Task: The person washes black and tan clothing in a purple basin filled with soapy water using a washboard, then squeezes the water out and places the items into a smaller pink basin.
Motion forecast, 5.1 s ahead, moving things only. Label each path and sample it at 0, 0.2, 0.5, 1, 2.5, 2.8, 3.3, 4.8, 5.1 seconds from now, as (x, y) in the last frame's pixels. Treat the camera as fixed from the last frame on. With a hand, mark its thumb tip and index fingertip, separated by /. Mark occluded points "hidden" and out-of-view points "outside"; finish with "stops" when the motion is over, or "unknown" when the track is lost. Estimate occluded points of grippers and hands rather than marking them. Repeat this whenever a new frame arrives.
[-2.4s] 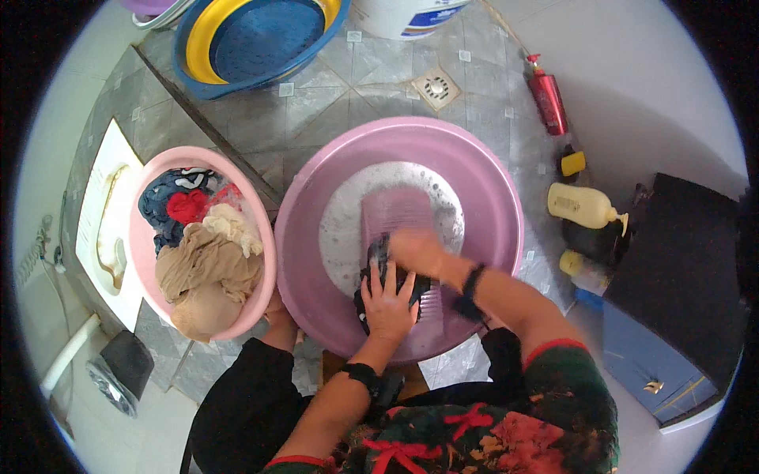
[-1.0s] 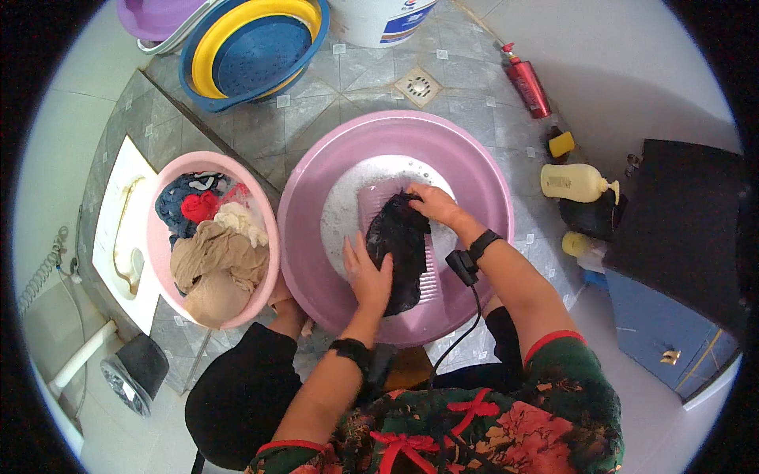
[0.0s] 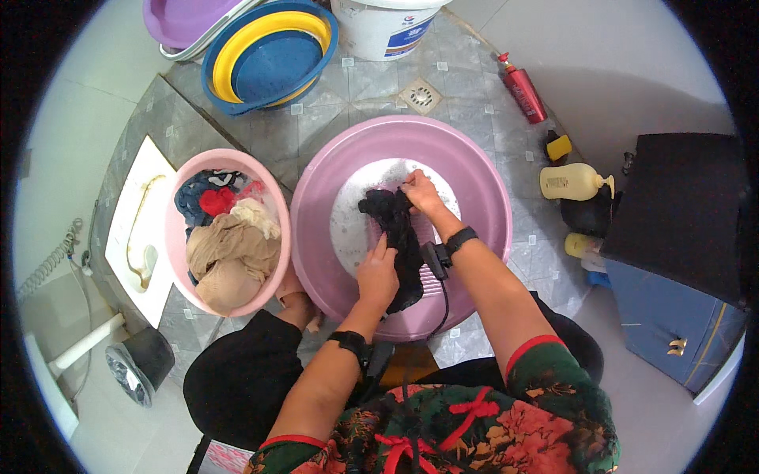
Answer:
black garment: (398, 241) (402, 260) (411, 236) (411, 242) (407, 241) (389, 241) (389, 239) (435, 235) (395, 239)
left hand: (389, 266)/(394, 254) (390, 267)/(396, 253) (413, 268)/(411, 245) (417, 275)/(411, 250) (418, 274)/(411, 249) (411, 276)/(406, 255) (412, 272)/(406, 249) (365, 240)/(361, 232) (325, 208)/(317, 171)
right hand: (398, 187)/(405, 181) (371, 204)/(379, 188) (414, 190)/(412, 181) (393, 192)/(395, 194) (398, 204)/(399, 204) (388, 249)/(392, 248) (386, 257)/(391, 259) (522, 217)/(505, 211) (466, 227)/(459, 226)

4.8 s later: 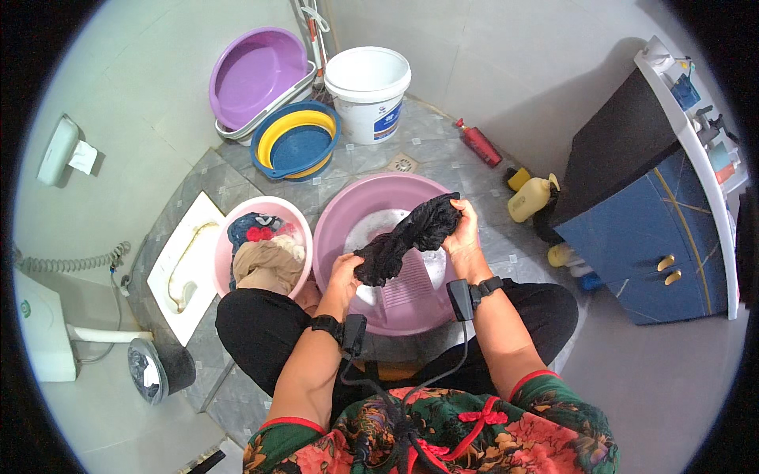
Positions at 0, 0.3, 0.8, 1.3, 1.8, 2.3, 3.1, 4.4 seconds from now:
black garment: (407, 237) (379, 244) (386, 245) (399, 212) (379, 256) (367, 280) (385, 266) (386, 268)
left hand: (362, 257)/(359, 254) (331, 221)/(326, 203) (385, 215)/(385, 178) (399, 252)/(395, 242) (390, 287)/(380, 262) (396, 294)/(396, 280) (400, 282)/(381, 266) (372, 224)/(378, 226)
right hand: (455, 200)/(442, 200) (429, 230)/(426, 233) (379, 229)/(375, 204) (409, 170)/(406, 160) (404, 231)/(414, 225) (380, 271)/(384, 267) (386, 234)/(390, 231) (409, 223)/(402, 232)

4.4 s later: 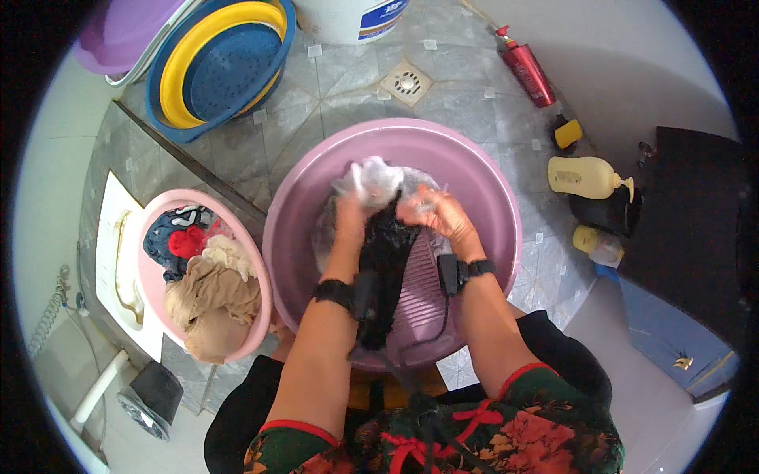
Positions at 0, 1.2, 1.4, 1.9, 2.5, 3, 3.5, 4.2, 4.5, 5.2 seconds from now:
black garment: (383, 258) (359, 275) (373, 257) (373, 256) (385, 243) (387, 239) (393, 240) (377, 234) (353, 266) (372, 234)
left hand: (360, 187)/(370, 185) (401, 293)/(403, 273) (409, 291)/(408, 265) (407, 290)/(405, 264) (401, 289)/(384, 264) (393, 279)/(382, 271) (374, 246)/(368, 225) (407, 276)/(407, 255) (403, 277)/(402, 256) (409, 274)/(409, 251)
right hand: (419, 188)/(407, 197) (381, 249)/(384, 241) (395, 214)/(396, 211) (392, 206)/(396, 204) (441, 195)/(445, 199) (420, 211)/(409, 193) (408, 216)/(414, 208) (397, 195)/(401, 194) (370, 257)/(378, 257) (396, 187)/(400, 186)

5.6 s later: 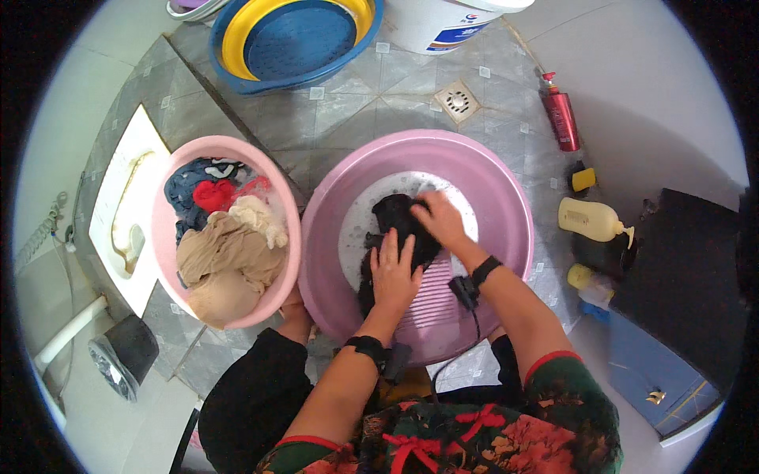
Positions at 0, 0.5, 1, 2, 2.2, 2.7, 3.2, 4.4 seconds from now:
black garment: (396, 228) (403, 233) (405, 232) (414, 240) (423, 236) (405, 237) (393, 234) (376, 243)
left hand: (419, 268)/(412, 238) (420, 269)/(398, 233) (416, 260)/(393, 230) (382, 225)/(368, 206) (412, 248)/(398, 223) (376, 250)/(388, 234) (412, 294)/(414, 286) (426, 294)/(426, 269)
right hand: (417, 208)/(425, 206) (420, 190)/(423, 188) (420, 194)/(428, 192) (464, 220)/(457, 211) (463, 225)/(455, 225) (441, 255)/(441, 245) (432, 192)/(430, 183) (405, 224)/(409, 224)

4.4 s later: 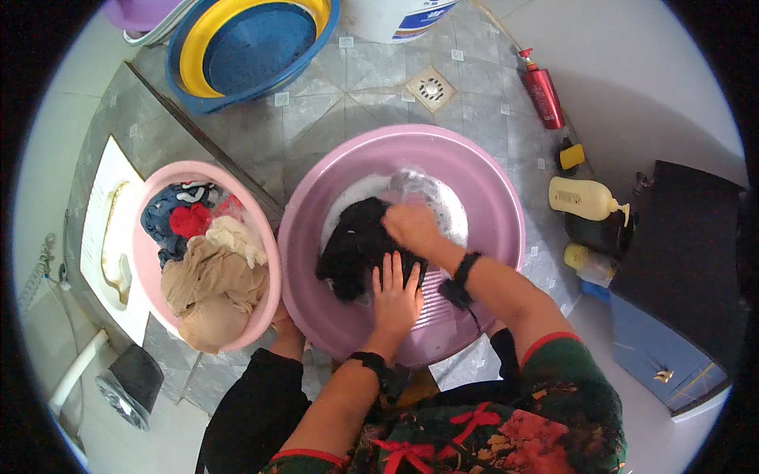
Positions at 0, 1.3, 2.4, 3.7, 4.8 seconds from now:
black garment: (362, 245) (377, 235) (369, 240) (375, 236) (374, 246)
right hand: (390, 223)/(394, 222) (450, 209)/(434, 211) (394, 215)/(399, 206) (399, 190)/(407, 193) (401, 205)/(412, 201)

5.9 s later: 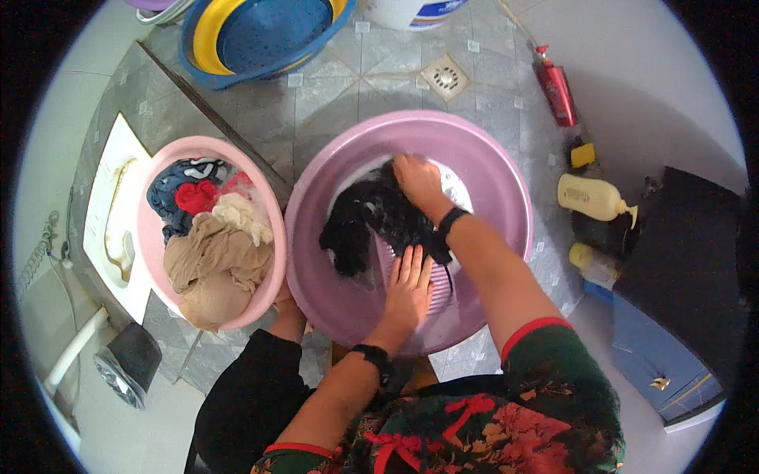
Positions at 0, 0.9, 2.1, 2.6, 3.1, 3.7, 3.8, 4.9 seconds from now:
black garment: (374, 214) (368, 219) (362, 221) (389, 224) (379, 237) (360, 259) (357, 262) (386, 223)
left hand: (431, 285)/(426, 260) (422, 290)/(415, 265) (418, 288)/(418, 266) (377, 232)/(371, 209) (400, 281)/(399, 252) (402, 277)/(404, 256) (408, 275)/(410, 252) (412, 275)/(414, 248)
right hand: (396, 169)/(404, 167) (395, 210)/(400, 208) (398, 200)/(400, 198) (413, 220)/(419, 210) (395, 210)/(400, 205) (377, 252)/(383, 251) (387, 228)/(393, 228) (403, 174)/(408, 177)

